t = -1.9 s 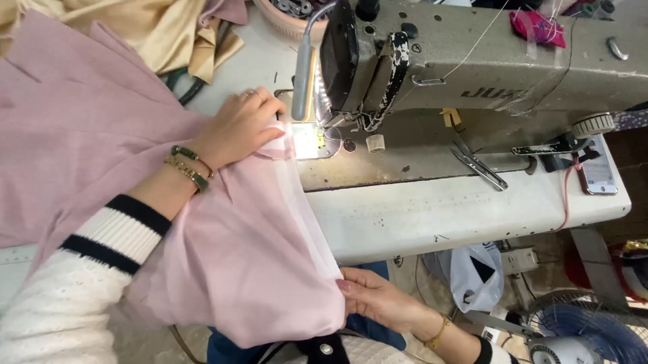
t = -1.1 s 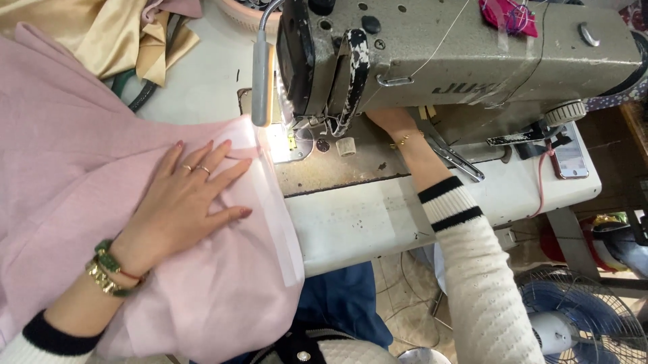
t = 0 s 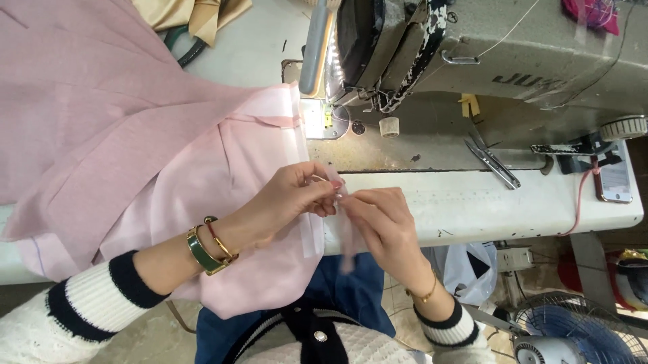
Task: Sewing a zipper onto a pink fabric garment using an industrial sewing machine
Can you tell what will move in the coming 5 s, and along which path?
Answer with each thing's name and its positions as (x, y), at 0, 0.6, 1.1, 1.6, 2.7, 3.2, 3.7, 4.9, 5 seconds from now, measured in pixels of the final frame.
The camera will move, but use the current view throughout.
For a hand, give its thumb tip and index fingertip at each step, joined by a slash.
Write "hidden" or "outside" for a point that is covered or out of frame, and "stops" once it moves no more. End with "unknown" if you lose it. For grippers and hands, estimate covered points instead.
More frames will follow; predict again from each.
pink fabric garment: (152, 142) (152, 142) (152, 142) (152, 142) (151, 145) (153, 149) (155, 171) (162, 170) (161, 171)
pink zipper: (344, 220) (344, 230) (331, 214) (267, 164) (313, 178) (316, 178) (312, 198) (309, 187) (309, 188)
left hand: (339, 185)/(342, 188) (334, 228)/(342, 205) (334, 193)/(338, 180) (204, 60)/(202, 67) (296, 125)/(297, 129) (270, 138)/(292, 123) (292, 190)/(307, 158) (295, 181)/(302, 149) (294, 184)/(302, 156)
right hand: (349, 208)/(342, 200) (344, 208)/(343, 208) (335, 187)/(336, 187) (339, 263)/(339, 263) (307, 158)/(301, 153) (329, 148)/(321, 147) (313, 154)/(304, 156) (317, 158)/(308, 156) (318, 162)/(309, 157)

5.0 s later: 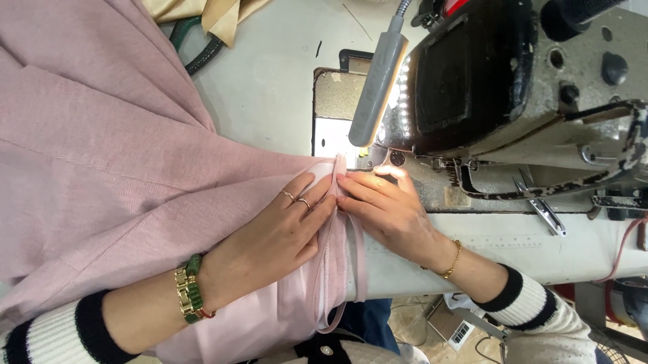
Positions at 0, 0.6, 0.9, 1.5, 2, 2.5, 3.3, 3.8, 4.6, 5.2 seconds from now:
pink fabric garment: (162, 197) (161, 200) (163, 199) (159, 194) (160, 196) (174, 183) (180, 174) (182, 168) (193, 165) (189, 162)
pink zipper: (339, 241) (336, 239) (337, 240) (337, 241) (335, 242) (349, 240) (354, 236) stops
left hand: (322, 235)/(333, 200) (319, 231)/(337, 195) (319, 238)/(331, 192) (319, 227)/(343, 190) (321, 230)/(343, 190) (333, 229)/(355, 189) (340, 216)/(360, 178) (340, 214)/(359, 171) stops
right hand: (352, 208)/(341, 201) (349, 210)/(341, 200) (349, 207)/(340, 197) (349, 209)/(342, 203) (354, 212)/(353, 211) (387, 164)/(391, 161) (384, 166)/(374, 156) (392, 164)/(389, 150) outside (617, 288)/(597, 251)

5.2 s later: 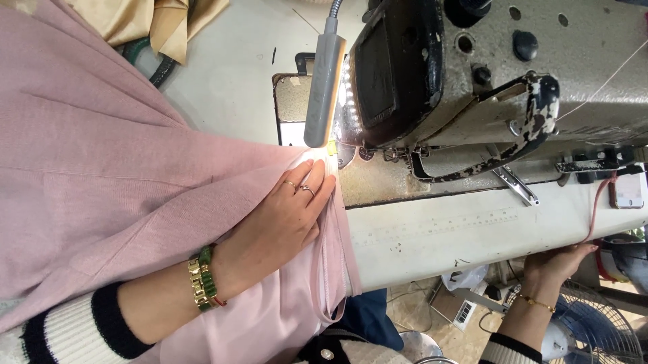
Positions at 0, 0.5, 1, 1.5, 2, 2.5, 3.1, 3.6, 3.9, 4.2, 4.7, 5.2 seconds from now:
pink fabric garment: (157, 187) (154, 193) (156, 192) (155, 185) (156, 181) (156, 179) (159, 174) (160, 178) (155, 187) (158, 197) (166, 199) (170, 197)
left hand: (318, 215)/(329, 169) (319, 214)/(328, 171) (318, 217)/(332, 172) (312, 209)/(326, 173) (312, 207)/(325, 171) (309, 200)/(324, 163) (314, 198)/(325, 159) (317, 200)/(327, 160) (315, 190)/(323, 171) (304, 200)/(311, 202) (307, 221)/(327, 195) (309, 221)/(334, 195)
right hand: (596, 249)/(574, 216) (608, 224)/outside (353, 158)/(341, 153) (345, 149)/(341, 138) (364, 156)/(363, 145) (361, 163)/(362, 151) (360, 153)/(364, 140) (352, 135)/(360, 118) (359, 150)/(355, 140) (389, 168)/(344, 179) (350, 194)/(337, 192) (352, 215)/(341, 203)

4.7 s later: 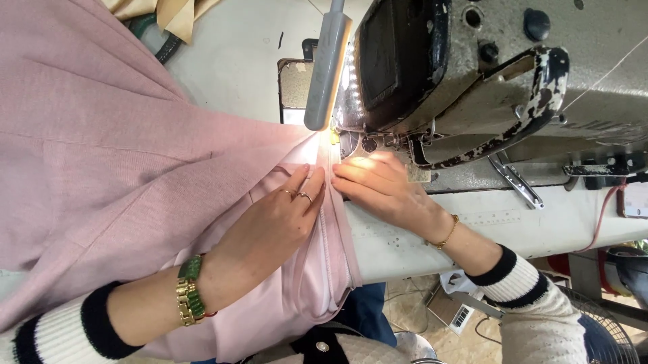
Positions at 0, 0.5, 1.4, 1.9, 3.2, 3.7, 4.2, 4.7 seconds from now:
pink fabric garment: (162, 177) (166, 175) (171, 161) (174, 153) (160, 184) (160, 181) (169, 180) (168, 182)
pink zipper: (335, 214) (338, 212) (337, 204) (336, 194) (339, 209) (339, 207) (341, 208) (351, 202)
left hand: (303, 210)/(325, 184) (306, 210)/(332, 184) (314, 182)/(331, 158) (318, 155)/(317, 162) (304, 237)/(324, 221) (307, 237)/(328, 220) stops
right hand: (348, 184)/(335, 181) (350, 205)/(339, 192) (342, 197)/(343, 182) (346, 187)/(341, 172) (380, 218)/(379, 183) (367, 233)/(359, 198) (364, 253)/(364, 226) (371, 232)/(370, 226)

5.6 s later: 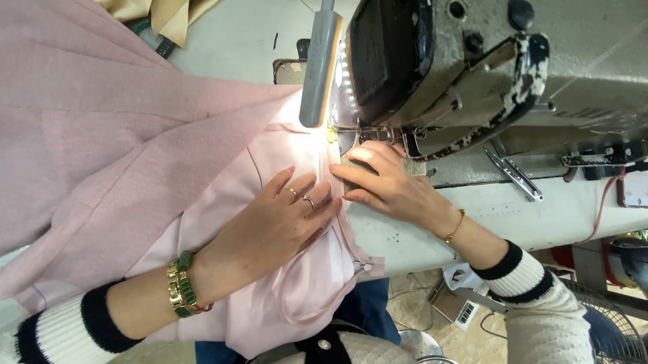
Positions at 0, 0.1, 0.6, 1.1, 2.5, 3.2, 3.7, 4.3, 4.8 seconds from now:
pink fabric garment: (162, 177) (166, 173) (177, 161) (178, 151) (163, 167) (161, 165) (170, 161) (207, 158) (273, 169)
pink zipper: (336, 192) (335, 191) (335, 177) (334, 168) (343, 191) (344, 191) (340, 190) (349, 191) (342, 196)
left hand: (326, 222)/(337, 198) (326, 220)/(336, 197) (307, 196)/(331, 181) (302, 161)/(329, 154) (331, 295)/(336, 226) (334, 294)/(335, 219) (345, 278)/(348, 197) (346, 268)/(345, 200) (325, 254)/(330, 199)
right hand: (350, 197)/(335, 170) (349, 196)/(335, 168) (348, 190)/(338, 165) (354, 181)/(343, 159) (359, 224)/(348, 196) (363, 212)/(353, 192) (356, 228)/(355, 210) (438, 219)/(435, 201) outside

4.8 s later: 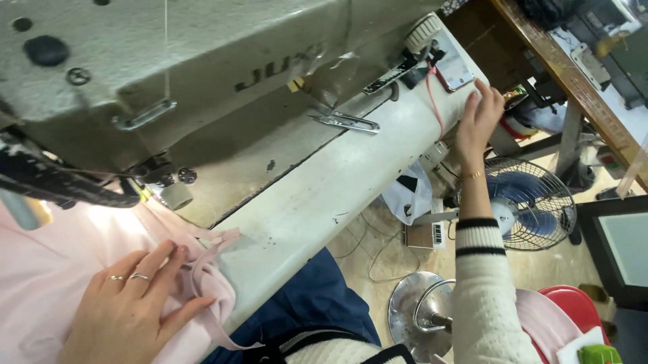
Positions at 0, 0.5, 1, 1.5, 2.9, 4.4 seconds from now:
pink fabric garment: (86, 268) (90, 273) (97, 270) (107, 266) (112, 257) (101, 258)
left hand: (209, 302)/(179, 252) (202, 299)/(176, 254) (195, 299)/(173, 254) (187, 300)/(170, 251) (192, 298)/(171, 254) (193, 297)/(173, 254)
right hand: (478, 92)/(475, 81) (468, 53)/(445, 52) (471, 55)/(450, 49) (445, 76)/(460, 50) (434, 74)/(451, 51) (445, 82)/(471, 74)

